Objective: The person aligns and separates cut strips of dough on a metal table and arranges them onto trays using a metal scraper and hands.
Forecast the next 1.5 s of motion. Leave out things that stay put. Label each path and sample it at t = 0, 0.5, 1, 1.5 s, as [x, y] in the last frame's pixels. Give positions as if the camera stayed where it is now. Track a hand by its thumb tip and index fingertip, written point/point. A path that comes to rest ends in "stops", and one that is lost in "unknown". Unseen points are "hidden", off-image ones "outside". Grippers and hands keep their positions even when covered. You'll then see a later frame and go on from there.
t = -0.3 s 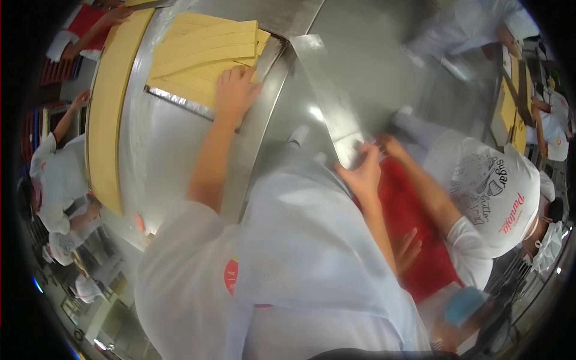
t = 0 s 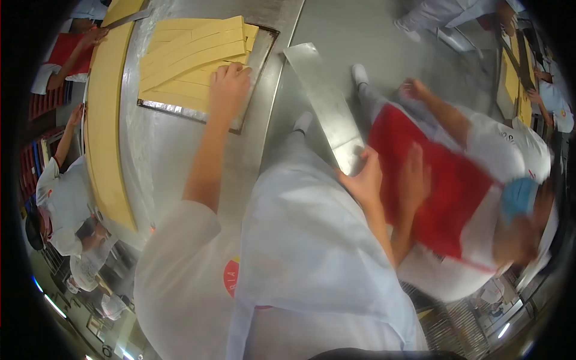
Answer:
long metal scraper: [327, 106] [312, 158] [243, 235] [258, 237]
left hand: [248, 80]/[250, 69] [256, 160]/[261, 152] [244, 264]/[231, 261] [221, 281]/[206, 276]
right hand: [339, 171]/[363, 154] [330, 215]/[350, 203] [298, 254]/[295, 244] [306, 259]/[303, 252]

